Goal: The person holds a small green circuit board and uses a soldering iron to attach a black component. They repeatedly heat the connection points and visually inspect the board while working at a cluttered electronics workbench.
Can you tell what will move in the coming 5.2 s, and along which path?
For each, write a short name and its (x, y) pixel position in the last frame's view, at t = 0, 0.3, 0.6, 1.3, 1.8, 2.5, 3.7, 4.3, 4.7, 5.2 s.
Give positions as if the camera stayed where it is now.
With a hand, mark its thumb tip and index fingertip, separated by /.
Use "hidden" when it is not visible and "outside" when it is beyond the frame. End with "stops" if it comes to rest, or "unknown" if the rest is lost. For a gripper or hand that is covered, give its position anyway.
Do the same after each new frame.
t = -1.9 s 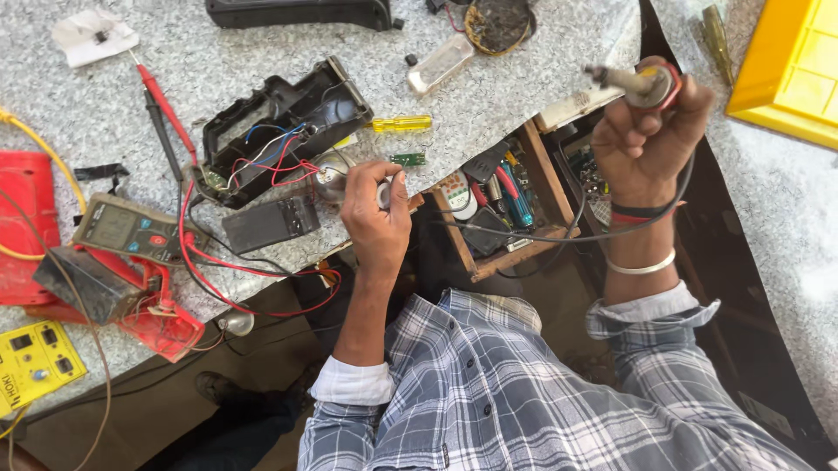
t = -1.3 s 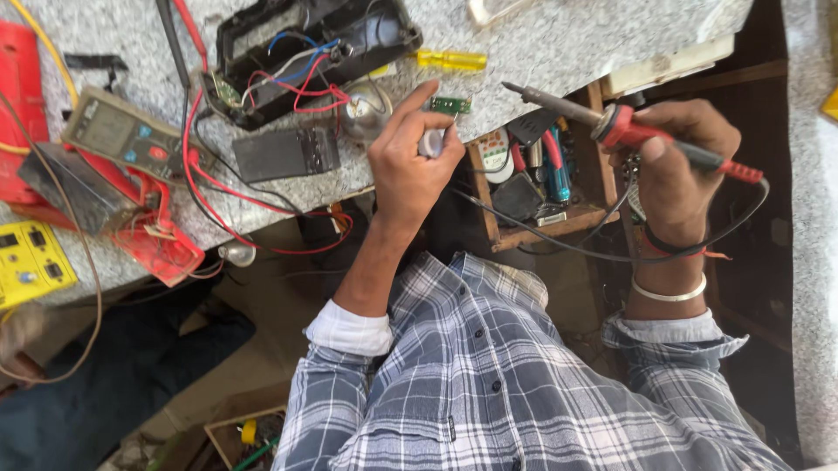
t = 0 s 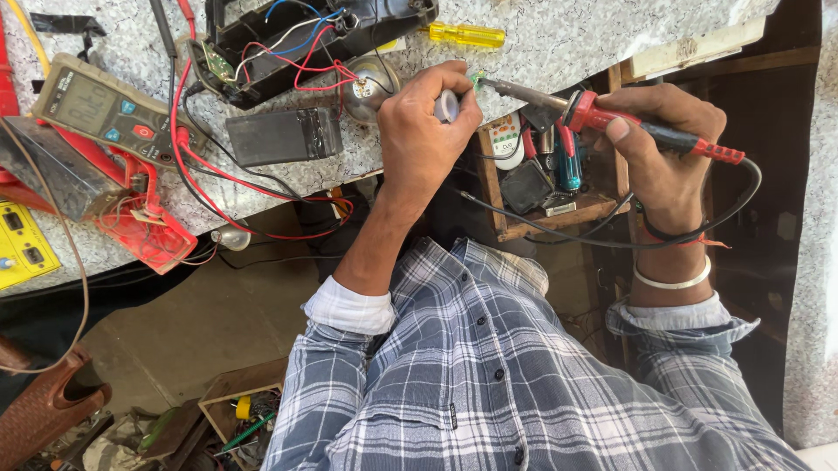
red-handled soldering iron: (583, 111) (595, 118) (590, 117) (585, 119) (574, 126) (567, 129) (612, 118) (644, 4) (689, 73) (561, 70)
small green circuit board: (477, 82) (477, 80) (475, 76) (479, 91) (479, 96) (474, 98) (459, 85) stops
small white solder spool: (446, 106) (449, 111) (447, 108) (448, 108) (444, 111) (439, 108) (425, 118) (427, 132) (428, 141) (470, 140)
left hand: (472, 95)/(462, 88) (475, 98)/(466, 90) (473, 95)/(465, 88) (473, 96)/(463, 89) (469, 100)/(459, 93) (465, 97)/(456, 89) (453, 95)/(442, 88) (493, 100)/(448, 33) (451, 117)/(439, 94) (502, 124)/(481, 74)
right hand: (609, 120)/(606, 109) (623, 126)/(614, 117) (619, 127)/(610, 119) (616, 128)/(604, 122) (607, 131)/(592, 121) (595, 139)/(584, 124) (646, 141)/(632, 121) (702, 18)/(669, 5) (731, 91)/(710, 75) (515, 136)/(561, 125)

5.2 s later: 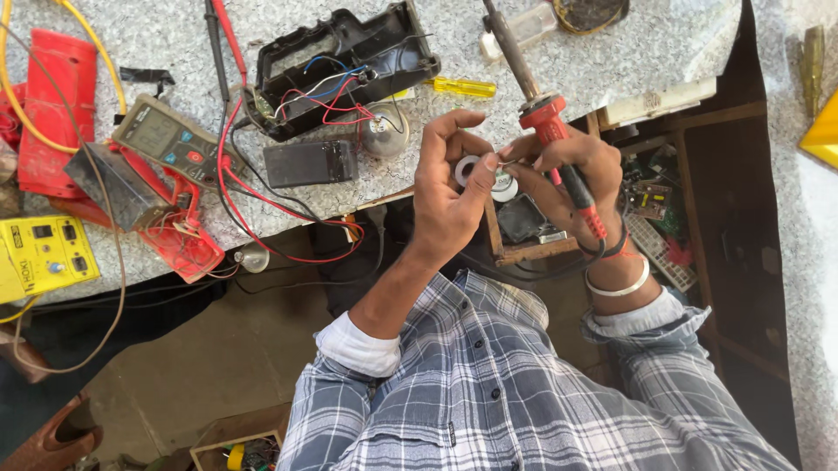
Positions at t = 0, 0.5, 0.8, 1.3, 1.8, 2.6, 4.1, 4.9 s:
red-handled soldering iron: (543, 114) (508, 129) (323, 213) (462, 47) (610, 137) (567, 139) (539, 134) (542, 133)
small white solder spool: (469, 171) (448, 192) (419, 199) (416, 195) (445, 169) (435, 156) (421, 154) (421, 155)
left hand: (495, 158)/(478, 117) (477, 176)/(477, 173) (440, 184)/(431, 170) (433, 171)/(423, 165) (469, 148)/(456, 145) (456, 128)/(444, 131) (446, 130)/(434, 133) (449, 131)/(439, 132)
right hand: (507, 169)/(545, 157) (515, 178)/(540, 166) (462, 194)/(419, 189) (628, 49)/(566, 49) (663, 154)/(656, 156) (602, 157)/(595, 155) (572, 153)/(566, 153) (573, 155)/(564, 153)

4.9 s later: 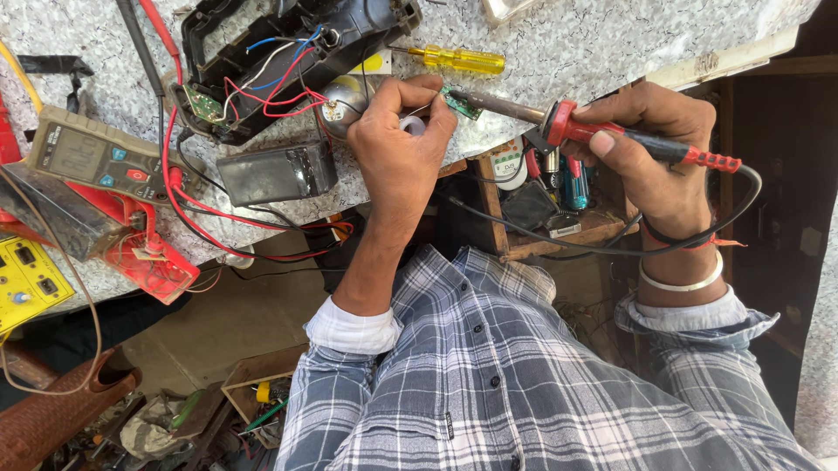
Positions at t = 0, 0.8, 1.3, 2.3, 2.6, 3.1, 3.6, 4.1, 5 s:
red-handled soldering iron: (560, 123) (754, 77) outside outside stops
small green circuit board: (461, 103) (465, 98) (465, 98) (442, 169) (441, 106) (514, 30) (543, 32) (517, 58) (464, 152)
small white solder spool: (412, 126) (407, 129) (423, 71) outside outside outside outside outside hidden
thin black wire: (412, 0) (412, 0) (412, 0) (412, 0) (412, 0) hidden hidden hidden (378, 130)
left hand: (444, 98)/(431, 100) (438, 86)/(427, 82) unknown
right hand: (598, 135)/(586, 128) (802, 99)/(772, 75) outside (446, 177)/(445, 150) (439, 126)/(436, 88) (518, 48)/outside (552, 56)/(588, 1) (510, 88)/(546, 35) (454, 181)/(490, 111)

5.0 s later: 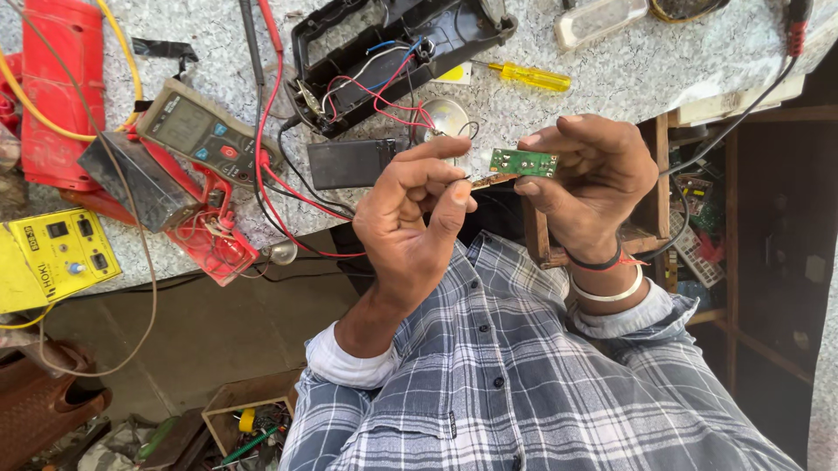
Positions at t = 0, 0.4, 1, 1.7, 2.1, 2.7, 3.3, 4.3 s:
small green circuit board: (522, 162) (520, 174) (523, 179) (528, 191) (529, 193) (514, 159) (499, 158) (498, 158)
thin black wire: (469, 128) (470, 134) (473, 135) (478, 130) (479, 129) (467, 115) (457, 113) (453, 112)
left hand: (461, 186)/(450, 169) (482, 201)/(469, 186) (496, 204)/(480, 195) (504, 201)/(487, 193) (503, 200)/(486, 177) (494, 177)/(482, 150) (487, 166)/(481, 152) (485, 159)/(474, 137)
right hand: (525, 181)/(568, 119) (523, 189)/(563, 135) (524, 192)/(568, 142) (528, 189)/(569, 162) (528, 190)/(559, 162) (513, 176)/(527, 151) (509, 167)/(512, 141) (511, 162)/(513, 141)

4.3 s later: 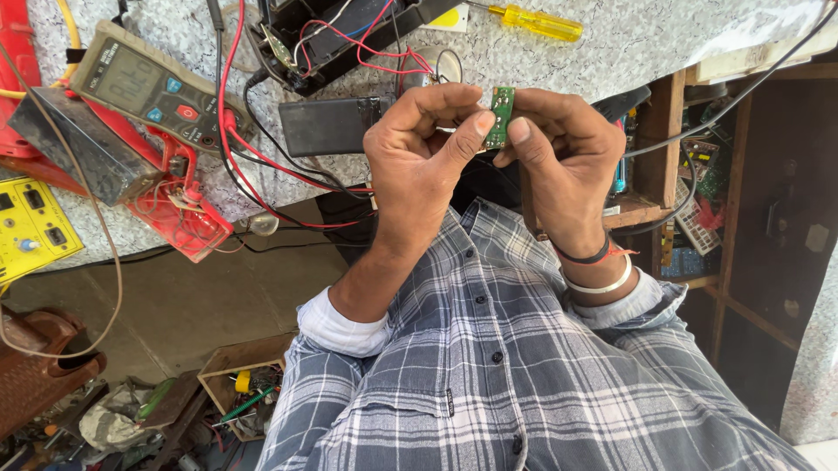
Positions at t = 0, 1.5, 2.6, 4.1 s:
small green circuit board: (499, 118) (502, 127) (472, 94) (485, 92)
thin black wire: (449, 63) (448, 66) (436, 49) (446, 47)
left hand: (484, 119)/(472, 93) (492, 127)/(486, 114) (467, 100)/(456, 95) (479, 117)/(465, 115)
right hand: (514, 123)/(516, 99) (510, 136)/(518, 113) outside (616, 127)/(655, 124)

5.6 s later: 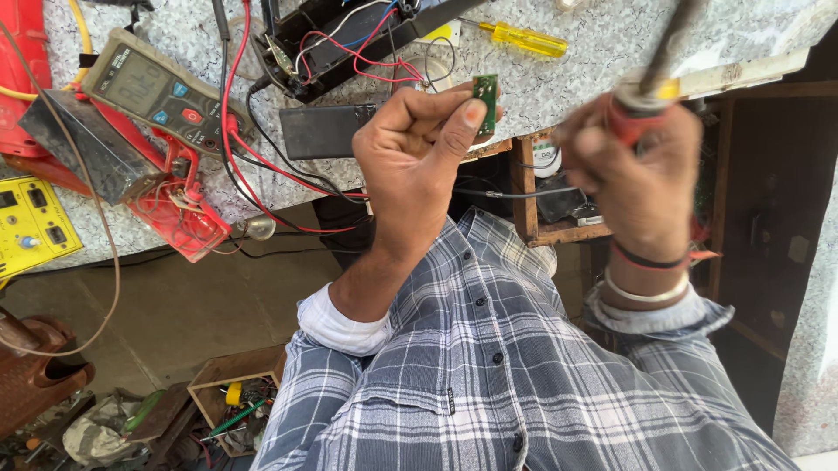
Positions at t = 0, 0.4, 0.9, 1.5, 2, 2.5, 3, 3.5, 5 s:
red-handled soldering iron: (639, 111) (586, 74) (686, 59) (633, 75) (618, 70) (618, 65) (650, 46) (618, 52) (665, 20)
small green circuit board: (484, 103) (494, 100) (565, 100) (521, 128) (516, 124) (512, 107) (546, 73) (521, 78) (570, 52)
thin black wire: (441, 55) (439, 59) (490, 99) (449, 73) (447, 73) (442, 72) (476, 81) (466, 94) (495, 88)
left hand: (471, 114)/(467, 108) (483, 120)/(478, 103) (459, 121)/(445, 102) (509, 133)/(499, 132) (503, 128)/(494, 129) (492, 126)/(484, 118) (365, 5)/outside (427, 55)/(430, 32) (384, 98)/(383, 74)
right hand: (580, 134)/(590, 133) (505, 122)/(549, 108) (584, 115)/(630, 110) (545, 136)/(591, 124) (545, 132)/(582, 116) (540, 118)/(577, 105) (572, 91)/(607, 81) (548, 95)/(580, 85) (587, 60)/(625, 56)

